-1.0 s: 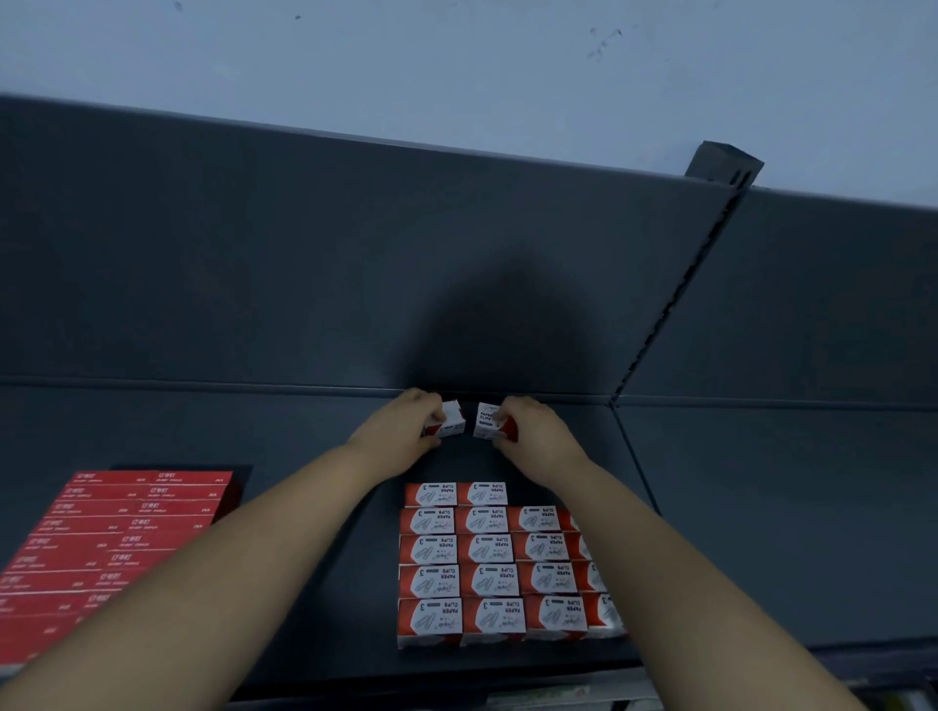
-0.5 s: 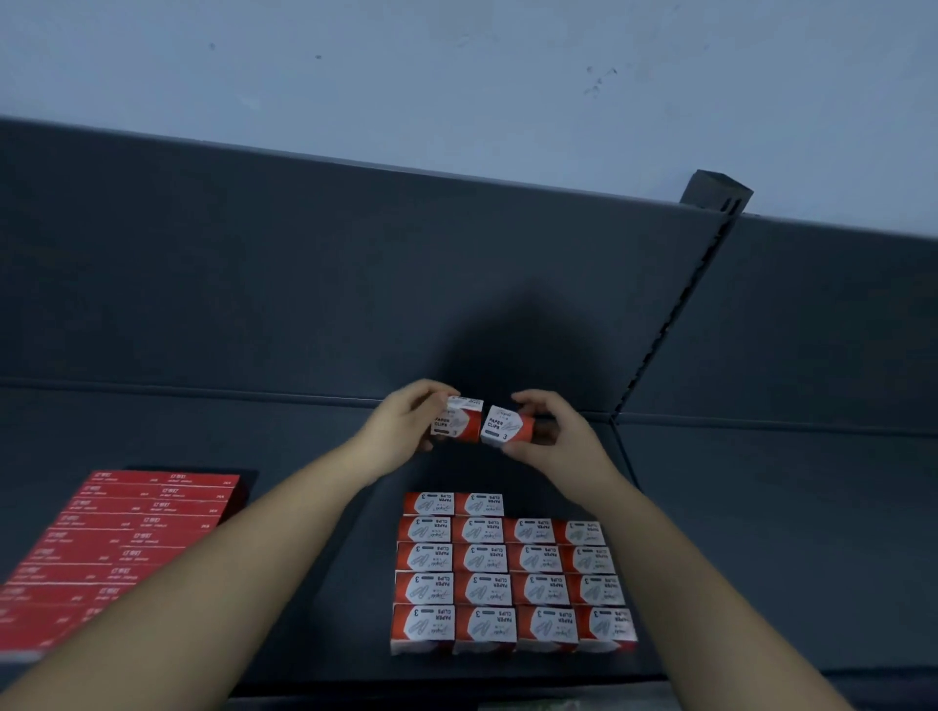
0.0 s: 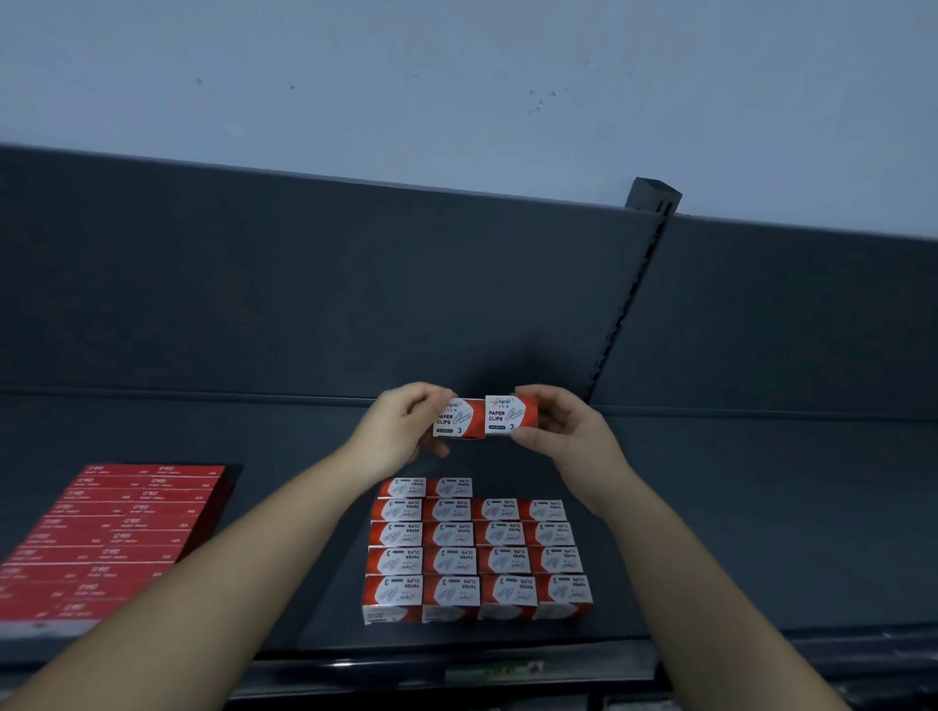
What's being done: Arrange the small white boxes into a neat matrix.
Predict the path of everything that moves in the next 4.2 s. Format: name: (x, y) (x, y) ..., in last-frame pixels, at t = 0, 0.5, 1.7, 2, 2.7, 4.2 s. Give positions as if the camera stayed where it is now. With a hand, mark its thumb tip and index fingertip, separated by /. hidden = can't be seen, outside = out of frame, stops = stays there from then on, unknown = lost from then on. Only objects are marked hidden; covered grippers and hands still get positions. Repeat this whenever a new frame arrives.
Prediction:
small white and red paper clip box: (460, 418) (501, 428) (508, 483) (505, 488) (495, 485) (495, 485)
small white and red paper clip box: (510, 413) (557, 427) (549, 483) (543, 488) stops
left hand: (448, 392)/(459, 404) (489, 403)/(492, 407) (504, 468)/(509, 471) (518, 493)/(503, 484) (356, 500)/(374, 469) (445, 606)/(456, 516)
right hand: (512, 435)/(514, 394) (550, 446)/(554, 409) (534, 485)/(528, 474) (532, 496)/(517, 472) (571, 501)/(563, 472) (493, 607)/(483, 518)

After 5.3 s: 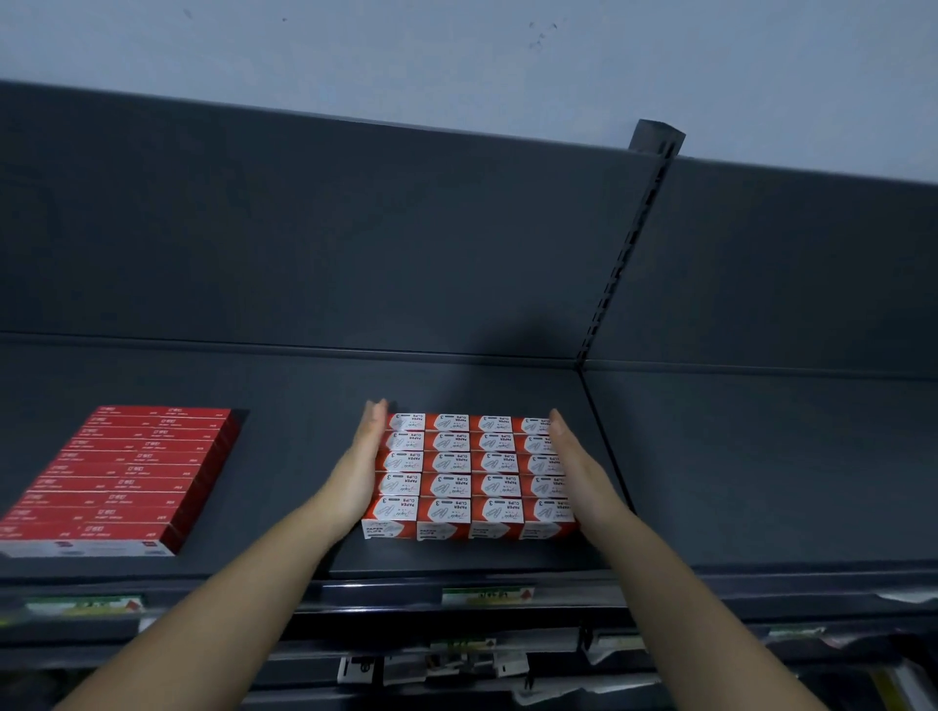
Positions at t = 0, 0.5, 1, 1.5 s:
left hand: (388, 401)/(389, 399) (460, 531)/(451, 432) (459, 531)/(452, 433) (328, 399)/(370, 404)
right hand: (545, 423)/(549, 411) (472, 532)/(479, 435) (473, 529)/(478, 436) (589, 410)/(561, 417)

